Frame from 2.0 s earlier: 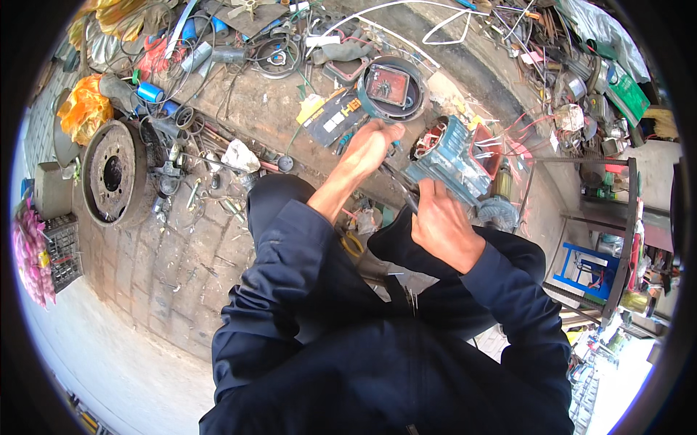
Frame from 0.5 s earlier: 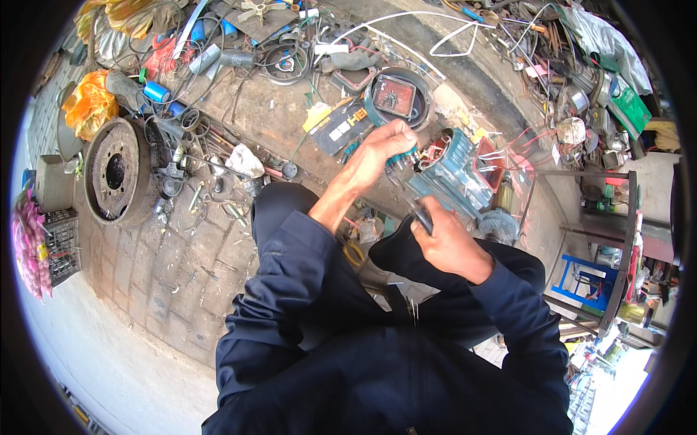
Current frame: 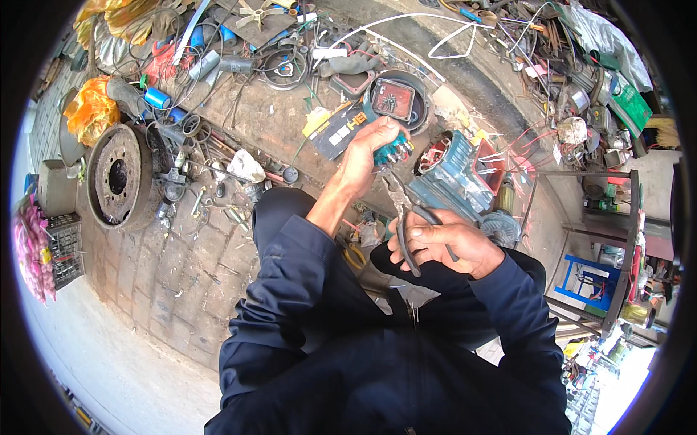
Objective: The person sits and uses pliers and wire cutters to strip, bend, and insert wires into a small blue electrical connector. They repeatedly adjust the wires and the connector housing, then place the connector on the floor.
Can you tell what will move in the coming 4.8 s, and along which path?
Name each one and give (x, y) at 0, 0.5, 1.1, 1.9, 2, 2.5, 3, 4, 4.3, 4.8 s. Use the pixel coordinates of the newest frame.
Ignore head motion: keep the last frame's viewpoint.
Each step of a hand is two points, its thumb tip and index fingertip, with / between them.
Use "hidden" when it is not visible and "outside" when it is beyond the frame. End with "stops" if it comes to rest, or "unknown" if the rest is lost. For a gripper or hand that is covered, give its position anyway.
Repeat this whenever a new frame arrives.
small teal terminal block connector: (392, 151) (394, 154) (393, 154) (391, 150) (391, 151) (393, 153) (396, 162) (390, 140) (374, 126) (373, 129)
black-handled combination pliers: (407, 212) (409, 211) (412, 203) (408, 209) (407, 210) (408, 209) (407, 206) (443, 165) (419, 193) (404, 179)
left hand: (394, 124)/(406, 136) (399, 127)/(410, 138) (400, 130)/(404, 141) (392, 122)/(405, 133) (393, 124)/(406, 134) (394, 122)/(408, 133) (403, 138)/(403, 149) (378, 113)/(390, 115) (349, 103)/(367, 107) (351, 109)/(368, 112)
right hand: (414, 232)/(396, 228) (419, 226)/(396, 227) (408, 229)/(412, 221) (416, 228)/(394, 226) (416, 229)/(395, 227) (416, 227)/(394, 226) (413, 226)/(418, 214) (432, 174)/(425, 167) (415, 185)/(403, 188) (393, 175)/(392, 174)

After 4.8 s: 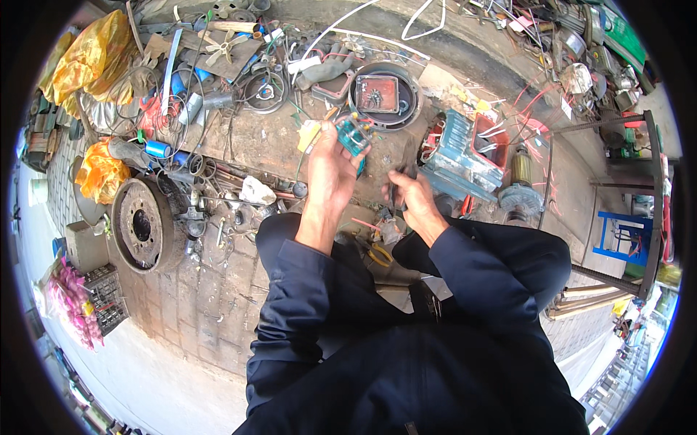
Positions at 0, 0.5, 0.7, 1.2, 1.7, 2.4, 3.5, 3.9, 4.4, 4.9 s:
small teal terminal block connector: (353, 135) (383, 156) (392, 160) (495, 137) (509, 140) (481, 110) (485, 118) (483, 119) (480, 119) (474, 124)
black-handled combination pliers: (404, 174) (418, 166) (426, 174) (531, 173) (541, 173) (526, 152) (525, 138) (524, 140) stops
teal-handled needle-nose pliers: (360, 166) (360, 166) (360, 166) (360, 166) (367, 184) (375, 205) (475, 244) (475, 238) (471, 237) (467, 233)
left hand: (324, 122)/(344, 119) (367, 133)/(383, 138) (374, 130)/(393, 141) (351, 169)/(334, 156) (363, 159)/(350, 151) (371, 190)/(375, 193) (466, 266)/(475, 261) (473, 249)/(476, 252) (469, 249)/(470, 254) (467, 246)/(465, 252)
right hand: (392, 172)/(392, 172) (400, 155)/(398, 155) (408, 158)/(403, 163) (523, 150)/(508, 139) (538, 152)/(527, 137) (511, 128)/(498, 116) (514, 131)/(503, 125) (511, 134)/(501, 127) (508, 134)/(497, 129) (506, 138)/(495, 131)

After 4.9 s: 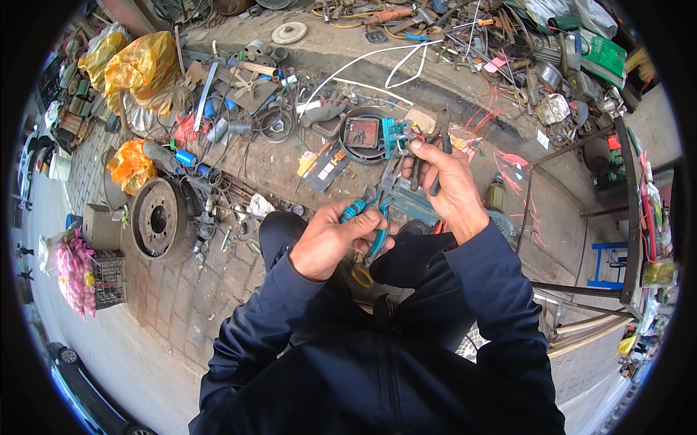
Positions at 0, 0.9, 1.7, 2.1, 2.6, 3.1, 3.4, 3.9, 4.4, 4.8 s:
small teal terminal block connector: (394, 137) (395, 137) (368, 135) (360, 145) (361, 149) (367, 157) (370, 164) (373, 184) (358, 160) (358, 161)
black-handled combination pliers: (433, 146) (433, 150) (400, 210) (381, 210) (377, 205) (377, 207) (381, 209) (391, 216) (391, 209) (383, 199)
teal-handled needle-nose pliers: (376, 202) (375, 203) (353, 190) (344, 193) (344, 194) (343, 196) (342, 199) (342, 210) (342, 195) (342, 194)
left hand: (376, 212)/(383, 223) (380, 214)/(379, 212) (367, 208)/(364, 204) (357, 209)/(354, 204) (357, 211)/(354, 205) (354, 211)/(353, 204) (351, 210)/(350, 203) (346, 220)/(346, 212) (346, 207)/(347, 203) (347, 209)/(348, 203)
right hand: (418, 144)/(414, 141) (416, 145)/(414, 143) (401, 197)/(384, 211) (384, 214)/(370, 223) (378, 212)/(365, 221) (379, 215)/(366, 223) (382, 219)/(370, 224) (384, 235)/(388, 234) (385, 212)/(383, 215) (381, 203)/(371, 209)

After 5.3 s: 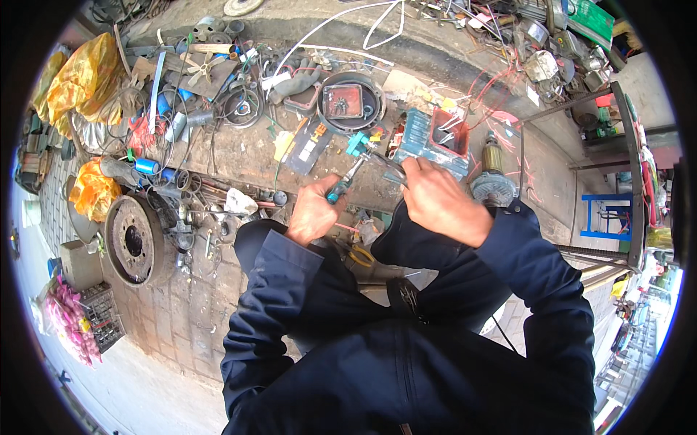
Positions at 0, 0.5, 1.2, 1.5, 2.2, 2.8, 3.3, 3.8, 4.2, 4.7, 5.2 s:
small teal terminal block connector: (359, 144) (318, 117) (327, 117) (333, 115) (335, 140) (353, 182) (345, 169) (340, 142) (334, 125) stops
black-handled combination pliers: (393, 170) (363, 221) hidden hidden hidden hidden hidden hidden hidden hidden hidden
teal-handled needle-nose pliers: (343, 183) (314, 164) (323, 163) (328, 161) (328, 177) (309, 150) (303, 151) stops
left hand: (343, 198)/(344, 191) (330, 177)/(331, 172) (337, 177)/(337, 173) (341, 177)/(341, 172) (334, 190)/(332, 189) (308, 157)/(304, 155) (338, 151)/(342, 162) (336, 139)/(342, 139) (337, 125)/(335, 121) stops
right hand: (410, 186)/(411, 176) (365, 232)/(372, 225) (349, 128)/(355, 132) (338, 118)/(348, 122) (341, 135)/(345, 143) (356, 181)/(360, 184) (348, 165)/(353, 166) (347, 144)/(351, 148) (348, 126)/(350, 129) stops

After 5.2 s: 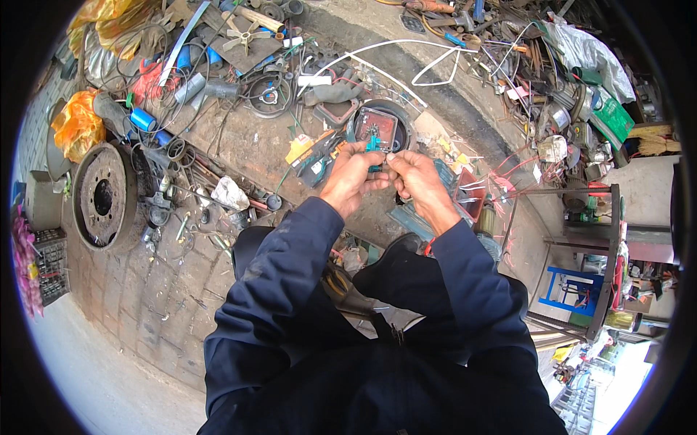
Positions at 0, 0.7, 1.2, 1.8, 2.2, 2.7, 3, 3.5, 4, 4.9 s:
small teal terminal block connector: (375, 150) (380, 143) (377, 144) (351, 133) (356, 131) (369, 125) (373, 126) (371, 127) (374, 130) (373, 132)
left hand: (380, 156)/(370, 147) (385, 154)/(372, 143) (385, 152)/(372, 142) (349, 132)/(351, 128) (352, 132)/(352, 127) (371, 137)/(361, 112) (378, 139)/(367, 110) (378, 140)/(365, 112) (379, 143)/(367, 118) (377, 142)/(365, 125)
right hand: (390, 156)/(387, 166) (394, 154)/(387, 162) (399, 153)/(393, 153) (372, 187)/(372, 186) (370, 191)/(374, 185) (384, 149)/(385, 142) (384, 150)/(384, 144) (384, 158)/(383, 145) (383, 157)/(383, 148) (387, 145)/(384, 146)

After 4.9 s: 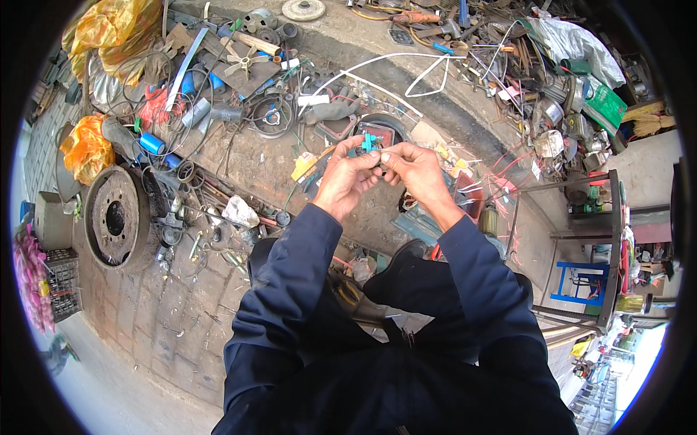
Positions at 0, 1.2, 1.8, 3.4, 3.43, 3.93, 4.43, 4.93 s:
left hand: (374, 154)/(362, 139) (369, 150)/(362, 142) (371, 152)/(365, 144) (371, 144)/(368, 137) (371, 143)/(368, 135) (376, 145)/(373, 136) (378, 146)/(366, 123) (382, 151)/(372, 122)

